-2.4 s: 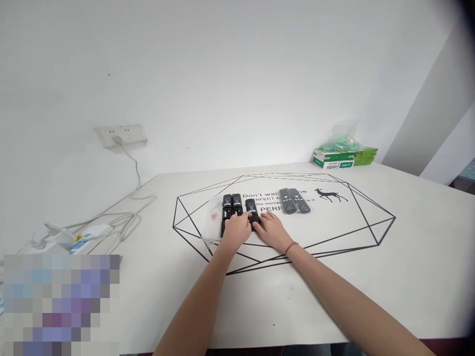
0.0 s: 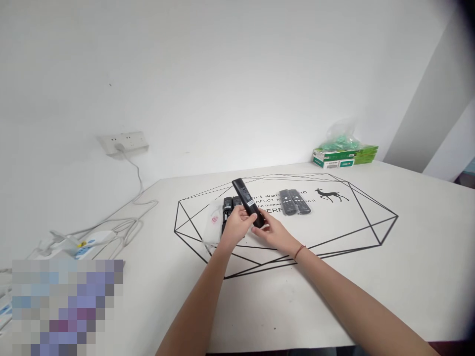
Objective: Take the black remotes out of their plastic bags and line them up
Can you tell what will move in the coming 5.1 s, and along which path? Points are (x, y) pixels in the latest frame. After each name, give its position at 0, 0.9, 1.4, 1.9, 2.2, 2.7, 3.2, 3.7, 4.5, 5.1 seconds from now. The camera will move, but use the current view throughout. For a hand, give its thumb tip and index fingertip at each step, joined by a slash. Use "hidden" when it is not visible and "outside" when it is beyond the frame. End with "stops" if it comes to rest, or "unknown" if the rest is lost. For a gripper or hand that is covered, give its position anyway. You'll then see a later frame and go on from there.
black remote control: (249, 203) (250, 221) (244, 230) (242, 230) (248, 222) (249, 220) (247, 222) (244, 224) (243, 226) (241, 228)
clear plastic bag: (214, 217) (207, 209) (206, 208) (216, 205) (210, 206) (210, 205) (209, 205) (205, 205) (211, 206) (213, 203)
left hand: (258, 215)/(253, 211) (200, 206)/(202, 208) (197, 204)/(200, 201) (209, 201)/(210, 203) (204, 202)/(203, 205) (203, 203)/(203, 204) (210, 202)/(198, 204) (208, 202)/(194, 205) (211, 202)/(201, 205) (213, 199)/(214, 199)
right hand: (254, 227)/(253, 212) (254, 224)/(255, 234) (247, 233)/(248, 242) (246, 234)/(247, 243) (252, 225)/(250, 235) (253, 224)/(253, 236) (252, 226)/(251, 236) (250, 230)/(251, 240) (248, 231)/(249, 241) (246, 233)/(248, 245)

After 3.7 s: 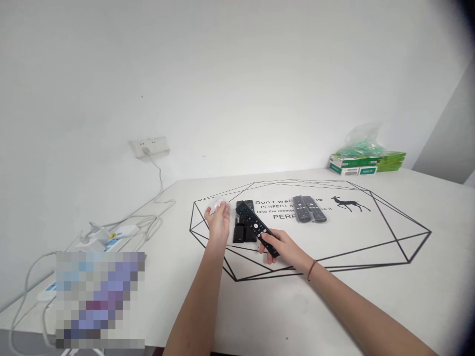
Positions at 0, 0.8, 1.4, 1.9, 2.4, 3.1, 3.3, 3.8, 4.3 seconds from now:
black remote control: (257, 227) (256, 229) (254, 230) (260, 221) (255, 213) (266, 202) (275, 205) (279, 210) (278, 210)
clear plastic bag: (220, 207) (226, 208) (229, 203) (251, 198) (248, 191) (267, 201) (276, 207) (279, 210) (278, 210)
left hand: (222, 204)/(210, 206) (225, 204)/(216, 206) (228, 201)/(228, 201) (258, 207)/(260, 208) (253, 206)/(260, 212) (273, 218)/(270, 210) (281, 226)/(279, 215) (286, 234)/(288, 224) (275, 217)/(279, 220)
right hand: (263, 234)/(263, 244) (261, 234)/(262, 245) (259, 237)/(260, 248) (262, 235)/(263, 241) (266, 242)/(263, 216) (275, 239)/(269, 212) (280, 235)/(271, 210) (286, 234)/(275, 212) (293, 230)/(276, 215)

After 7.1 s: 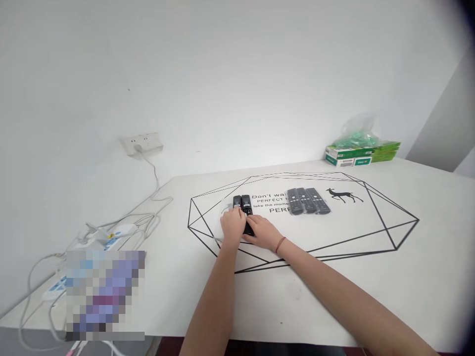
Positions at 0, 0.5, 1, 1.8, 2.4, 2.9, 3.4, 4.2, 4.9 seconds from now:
black remote control: (247, 210) (257, 219) (259, 209) (262, 212) (281, 214) (264, 220) (259, 229) (256, 217) (275, 203)
clear plastic bag: (222, 210) (222, 210) (222, 210) (222, 210) (221, 218) (220, 210) (223, 208) (245, 203) (275, 203)
black battery cover: (249, 228) (264, 248) (274, 222) (267, 225) hidden hidden hidden hidden hidden
left hand: (241, 211)/(242, 211) (260, 220)/(251, 214) (264, 209)/(265, 207) (254, 205)/(264, 205) (223, 216)/(219, 217) (208, 204)/(211, 201) (212, 205)/(213, 201) (249, 203)/(251, 203) (282, 215)/(280, 210)
right hand: (243, 236)/(244, 224) (263, 261)/(261, 249) (275, 231)/(269, 214) (271, 234)/(265, 219) (284, 231)/(282, 225) (275, 234)/(274, 232) (271, 242)/(270, 238) (269, 238)/(264, 217) (281, 219)/(275, 207)

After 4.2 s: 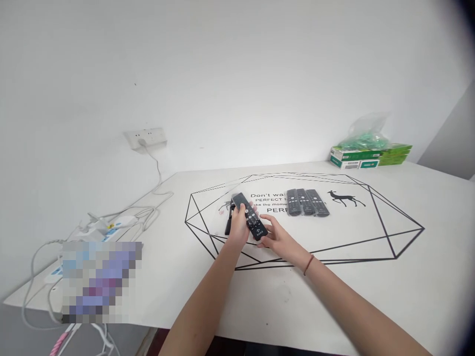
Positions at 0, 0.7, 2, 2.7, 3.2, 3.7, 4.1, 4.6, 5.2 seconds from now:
black remote control: (250, 217) (270, 204) (268, 192) (320, 182) (329, 200) stops
black remote control: (231, 210) (231, 210) (231, 210) (231, 210) (231, 210) (231, 210) (238, 210) (246, 217) (249, 207)
clear plastic bag: (240, 202) (270, 204) (268, 192) (320, 182) (329, 200) stops
black battery cover: (228, 228) (228, 228) (228, 228) (228, 228) (228, 228) (228, 228) (238, 234) (252, 245) (255, 221)
left hand: (245, 203)/(247, 202) (277, 216)/(275, 211) (270, 204)/(269, 202) (272, 213)/(270, 205) (272, 218)/(275, 219) (222, 203)/(218, 210) (234, 208)/(233, 216) (249, 219)/(243, 219) (245, 199)/(255, 203)
right hand: (261, 239)/(258, 217) (276, 221)/(270, 208) (276, 218)/(283, 195) (324, 196)/(327, 191) (341, 204)/(338, 206) (239, 236)/(241, 216) (234, 242)/(236, 227) (251, 252)/(247, 240) (256, 229)/(252, 217)

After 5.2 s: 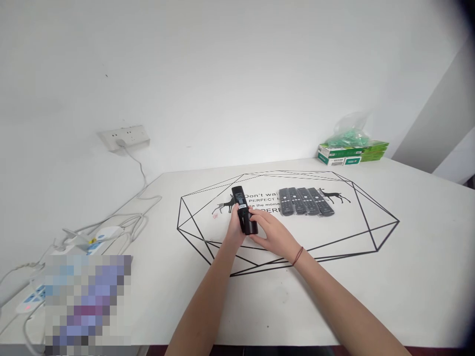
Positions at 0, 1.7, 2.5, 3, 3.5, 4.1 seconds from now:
black remote control: (243, 210) (248, 217) (244, 224) (242, 211) (256, 197) (261, 198)
clear plastic bag: (215, 216) (214, 216) (221, 208) (236, 202) (256, 197) (261, 198)
left hand: (240, 204)/(250, 207) (207, 211)/(209, 212) (219, 205)/(216, 202) (244, 207)/(247, 207) (266, 217)/(266, 212) (269, 220)/(267, 213)
right hand: (253, 235)/(249, 223) (256, 230)/(257, 227) (254, 236)/(251, 232) (257, 230)/(257, 207) (268, 220)/(259, 208) (270, 217)/(264, 203)

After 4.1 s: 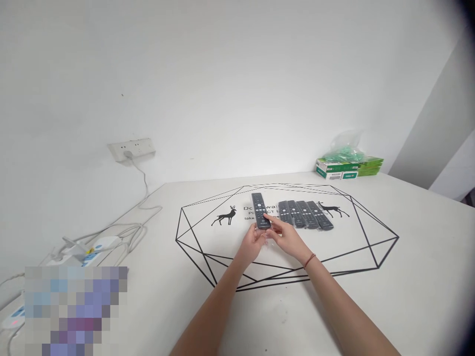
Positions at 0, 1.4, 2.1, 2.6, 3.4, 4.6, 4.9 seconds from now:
black remote control: (260, 211) (260, 217) (262, 212) (259, 208) (333, 213) (334, 217) (334, 217)
clear plastic bag: (260, 211) (260, 217) (262, 212) (259, 208) (333, 213) (334, 217) (334, 217)
left hand: (269, 233)/(267, 226) (260, 231)/(262, 221) (250, 218)/(263, 226) (260, 225)/(262, 222) (260, 236)/(261, 234) (261, 238)/(262, 236) (260, 223)/(261, 232)
right hand: (269, 230)/(264, 215) (269, 231)/(260, 220) (273, 230)/(260, 224) (264, 231)/(261, 225) (346, 221)/(343, 217) (282, 230)/(284, 227) (274, 225)/(278, 221)

